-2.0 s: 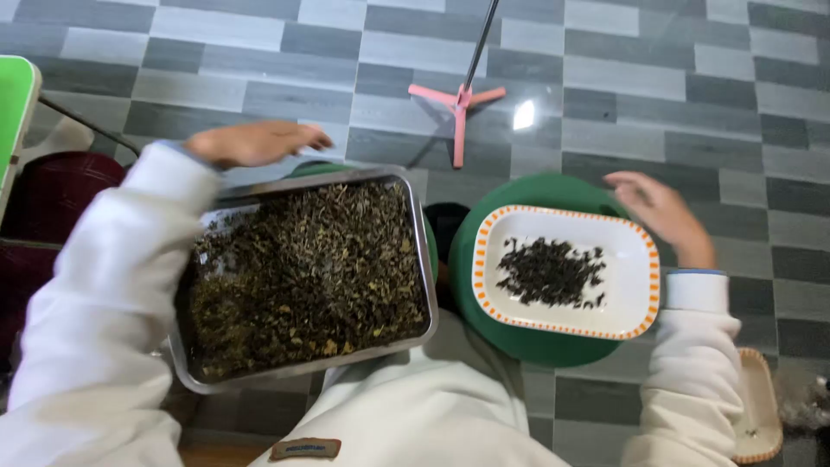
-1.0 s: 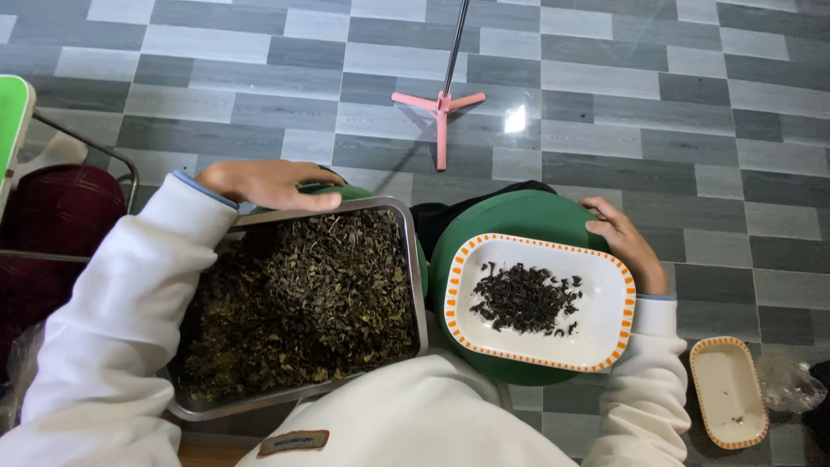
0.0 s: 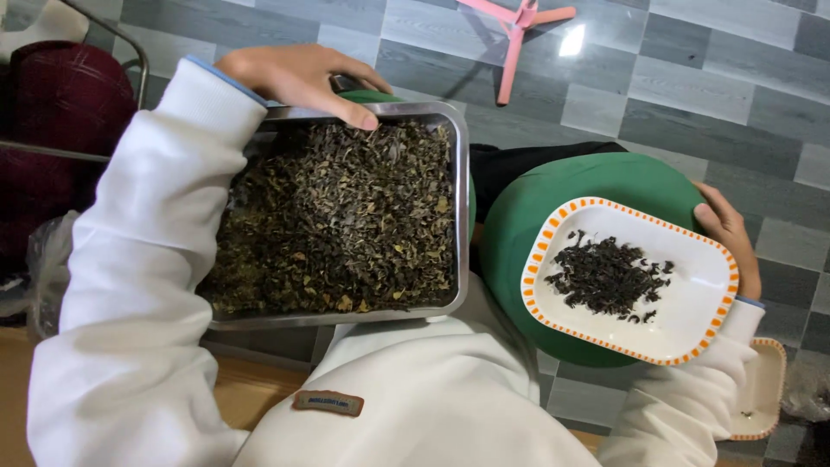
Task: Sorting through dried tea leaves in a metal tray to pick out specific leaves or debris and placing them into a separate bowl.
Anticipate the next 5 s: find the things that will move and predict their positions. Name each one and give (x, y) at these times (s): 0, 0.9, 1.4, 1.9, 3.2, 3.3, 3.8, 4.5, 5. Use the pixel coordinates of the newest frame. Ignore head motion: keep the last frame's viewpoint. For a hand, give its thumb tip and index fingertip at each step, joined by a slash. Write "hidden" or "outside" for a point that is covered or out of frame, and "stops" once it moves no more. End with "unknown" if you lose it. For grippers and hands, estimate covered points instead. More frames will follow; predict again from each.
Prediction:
metal tray of dried tea leaves: (331, 215) (334, 229) (328, 231) (324, 222) (303, 223) stops
round green stool: (595, 258) (587, 253) (589, 265) (591, 261) (594, 257) (603, 264) (579, 279) stops
white bowl with orange-striped rim: (629, 280) (611, 266) (622, 284) (624, 277) (629, 274) (640, 282) (614, 296) stops
small dark tea leaf: hidden hidden hidden hidden hidden hidden hidden (409, 333) (446, 332)
left hand: (362, 127)/(385, 93) (369, 133)/(390, 104) (354, 136)/(381, 108) (377, 124)/(372, 75) (355, 228)/(355, 220) (332, 226)/(348, 205) (385, 208)/(363, 213) (399, 341)/(402, 330) (437, 327)/(414, 326)
right hand: (696, 209)/(688, 184) (672, 190)/(663, 175) (693, 216)/(683, 192) (695, 212)/(685, 189) (792, 255)/(750, 229) (783, 266)/(744, 239) (735, 321)/(734, 280) (412, 345)/(411, 326) (455, 331)/(464, 323)

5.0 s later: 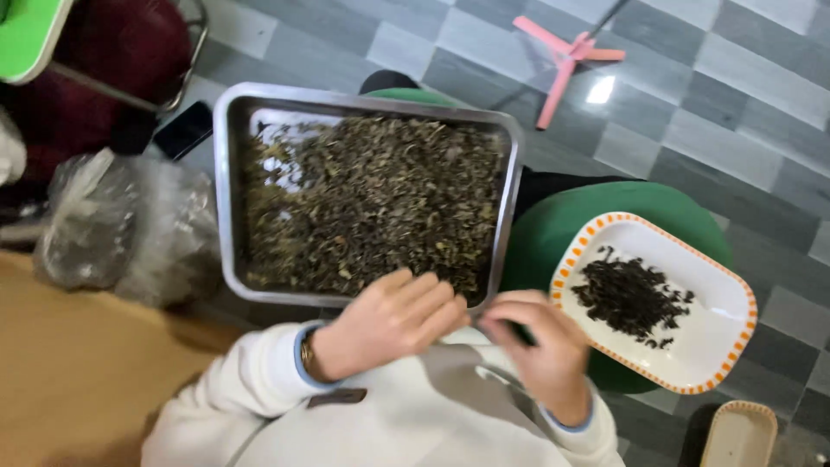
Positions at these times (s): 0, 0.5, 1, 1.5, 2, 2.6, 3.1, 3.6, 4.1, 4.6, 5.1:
small dark tea leaf: (473, 318) (640, 317) hidden hidden hidden hidden hidden hidden hidden hidden hidden
left hand: (468, 309)/(446, 307) (240, 178)/(228, 171) (299, 206)/(291, 188) (314, 197)/(305, 180) (304, 195)/(299, 193) (368, 235)/(372, 228) (406, 266)/(408, 266) (380, 263)/(351, 248) (393, 247)/(372, 227) (382, 231)/(382, 203) (384, 221)/(385, 196)
right hand: (478, 322)/(490, 312) (644, 321)/(656, 319) (514, 292)/(523, 286) (581, 308)/(591, 299) (649, 327)/(665, 315) (424, 288)/(423, 281) (417, 263)/(413, 263) (688, 293)/(704, 288) (420, 257)/(425, 233) (405, 226)/(400, 208) (414, 217)/(412, 209)

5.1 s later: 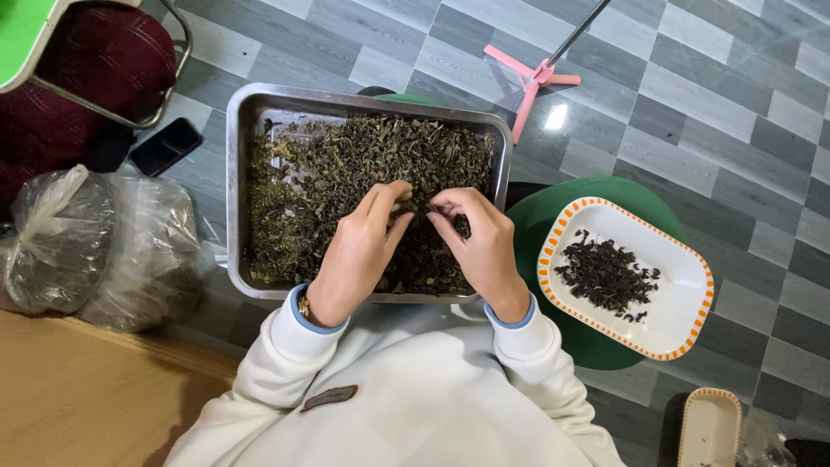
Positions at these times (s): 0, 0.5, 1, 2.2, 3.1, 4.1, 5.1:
left hand: (408, 210)/(411, 185) (436, 219)/(433, 205) (433, 216)/(435, 214) (434, 221)/(439, 218) (434, 225)/(443, 221) (408, 230)/(399, 227) (414, 232)/(414, 220)
right hand: (433, 209)/(434, 199) (439, 208)/(443, 202) (442, 213)/(445, 208) (453, 218)/(448, 220) (453, 221)/(443, 217) (452, 216)/(443, 213) (434, 224)/(428, 221)

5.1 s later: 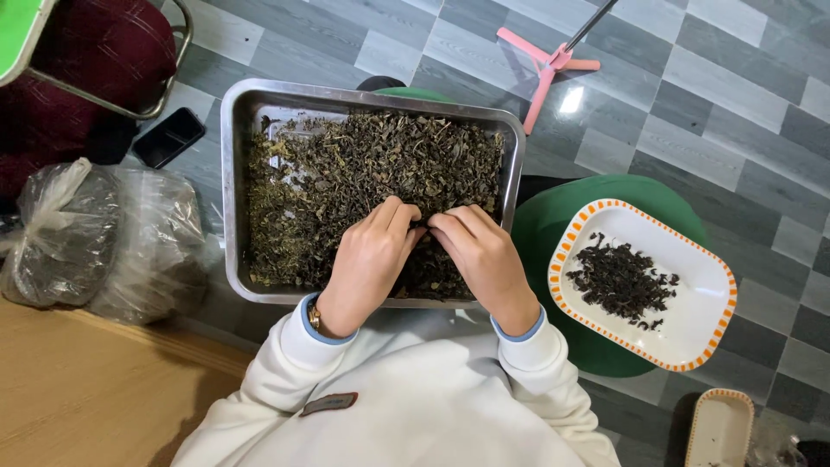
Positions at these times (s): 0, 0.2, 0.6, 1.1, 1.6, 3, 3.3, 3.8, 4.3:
small dark tea leaf: (424, 224) (424, 225) (434, 223) (441, 230) (545, 261) hidden hidden hidden hidden
left hand: (416, 229)/(416, 218) (417, 227)/(414, 222) (426, 228)/(428, 221) (432, 232)/(440, 226) (434, 241)/(430, 218) (409, 240)/(399, 176) (406, 233)/(398, 171) (405, 220)/(395, 170) (402, 216)/(400, 195)
right hand: (437, 223)/(430, 220) (435, 225)/(430, 225) (443, 217)/(441, 223) (446, 228)/(443, 223) (556, 254)/(553, 253) (425, 232)/(413, 179) (423, 226)/(411, 177) (422, 224)/(417, 173) (417, 231)/(427, 171)

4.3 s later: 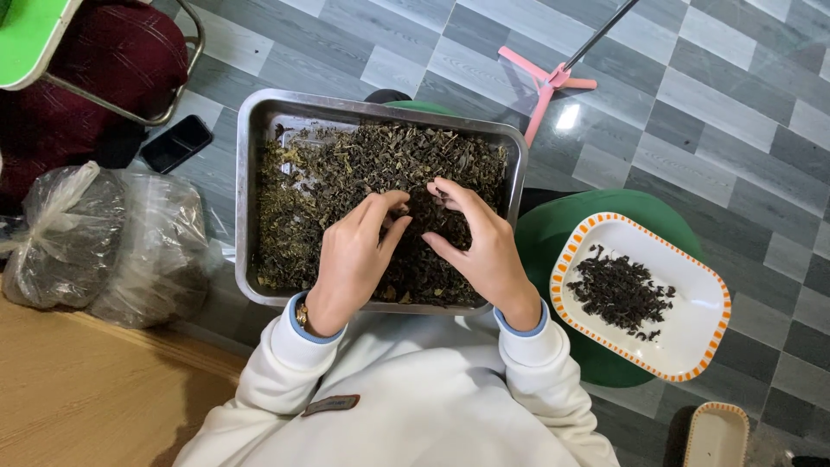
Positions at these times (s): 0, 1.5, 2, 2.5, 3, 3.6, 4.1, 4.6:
left hand: (408, 217)/(407, 197) (455, 275)/(459, 274) (364, 196)/(363, 190) (376, 194)/(375, 186) (375, 192)/(373, 188) (377, 193)/(378, 181) (383, 193)/(380, 184) (400, 204)/(397, 200)
right hand: (423, 232)/(434, 174) (500, 274)/(494, 273) (669, 305)/(679, 309) (614, 299)/(621, 299) (600, 301)/(609, 297) (596, 300)/(605, 295) (588, 298)/(597, 294) (435, 221)/(427, 197)

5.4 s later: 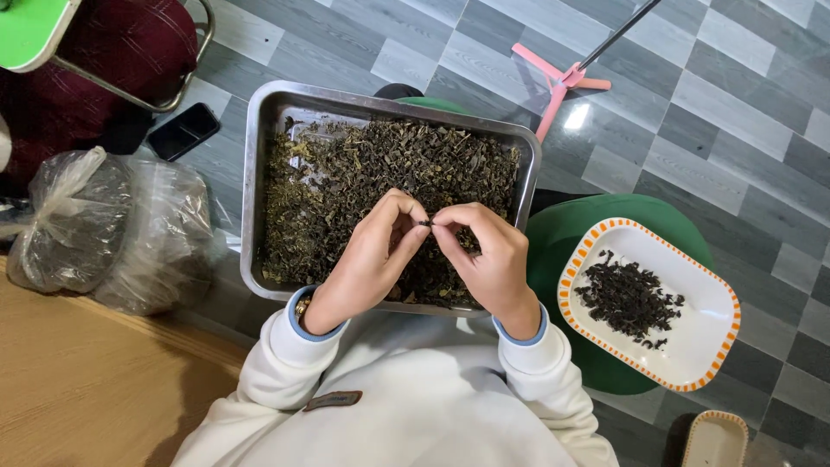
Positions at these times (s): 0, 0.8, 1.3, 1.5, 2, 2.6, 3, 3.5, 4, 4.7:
small dark tea leaf: (429, 222) (446, 235) (468, 272) (481, 268) (676, 295) hidden hidden hidden hidden hidden
left hand: (422, 225)/(423, 222) (441, 237)/(443, 235) (468, 272)/(456, 263) (458, 260)/(449, 249) (384, 253)/(363, 241) (385, 227)/(372, 196) (385, 221)/(386, 204) (379, 214)/(387, 215) (389, 214)/(395, 213) (396, 222)/(401, 219)
right hand: (437, 221)/(434, 222) (453, 242)/(446, 229) (475, 275)/(474, 274) (486, 266)/(484, 270) (678, 306)/(691, 294) (467, 216)/(462, 203) (472, 210)/(467, 196) (469, 204)/(468, 201) (475, 213)/(474, 202) (477, 211)/(474, 206)

